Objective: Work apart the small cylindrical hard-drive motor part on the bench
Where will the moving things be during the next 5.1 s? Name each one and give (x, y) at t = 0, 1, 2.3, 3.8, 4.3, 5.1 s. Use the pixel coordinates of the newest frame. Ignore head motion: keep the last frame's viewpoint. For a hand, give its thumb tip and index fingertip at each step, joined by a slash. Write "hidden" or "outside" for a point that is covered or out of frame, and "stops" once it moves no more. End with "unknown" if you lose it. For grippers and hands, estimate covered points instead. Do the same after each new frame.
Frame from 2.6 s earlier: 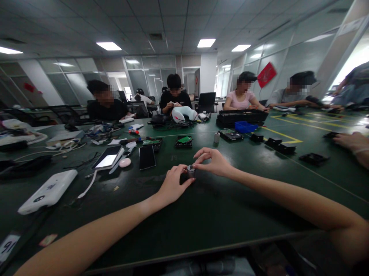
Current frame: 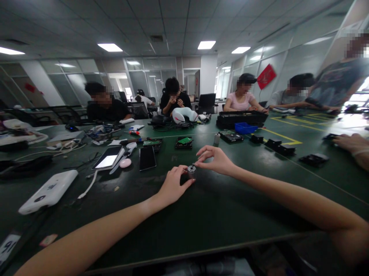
tiny metal motor piece: (194, 164) (193, 166) (200, 162) (192, 166) (200, 160) (194, 162)
right hand: (196, 164)/(198, 156) (195, 168)/(196, 160) (202, 163)/(203, 154) (195, 168)/(195, 159) (203, 160)/(204, 153) (197, 163)/(199, 152)

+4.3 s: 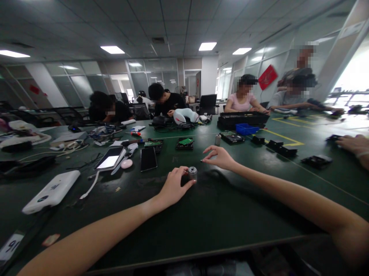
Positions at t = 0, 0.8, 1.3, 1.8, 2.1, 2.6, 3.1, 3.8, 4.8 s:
tiny metal motor piece: (201, 161) (195, 163) (193, 167) (193, 168) (193, 163) (202, 167) (200, 160) (194, 166) (195, 167)
right hand: (204, 161)/(205, 154) (198, 164)/(200, 153) (197, 167)/(201, 159) (196, 168)/(201, 161) (197, 163)/(203, 155) (204, 167)/(207, 161) (202, 162)/(207, 156) (196, 167)/(201, 160) (198, 167)/(201, 161)

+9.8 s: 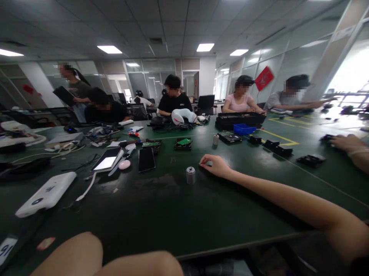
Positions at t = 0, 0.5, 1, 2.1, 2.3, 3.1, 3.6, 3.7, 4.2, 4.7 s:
tiny metal motor piece: hidden (189, 167) (189, 168) (191, 168) (190, 168) (200, 166) (197, 166) (197, 167) (198, 163) (190, 169)
right hand: (202, 165)/(202, 164) (192, 169)/(192, 165) (192, 168)/(193, 166) (193, 170)/(196, 163) (193, 170)/(197, 164) (202, 166)/(207, 162) (199, 167)/(200, 163) (199, 167)/(199, 164) (199, 163)/(200, 160) (192, 171)/(193, 167)

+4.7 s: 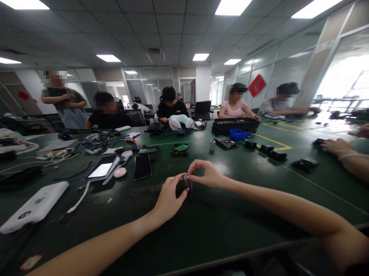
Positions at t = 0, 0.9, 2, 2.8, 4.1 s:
tiny metal motor piece: (187, 176) (187, 174) (187, 175) (187, 175) (190, 167)
right hand: (188, 178)/(189, 174) (188, 175)/(191, 171) (188, 177)/(191, 170) (190, 177)/(193, 170) (193, 168)/(198, 163)

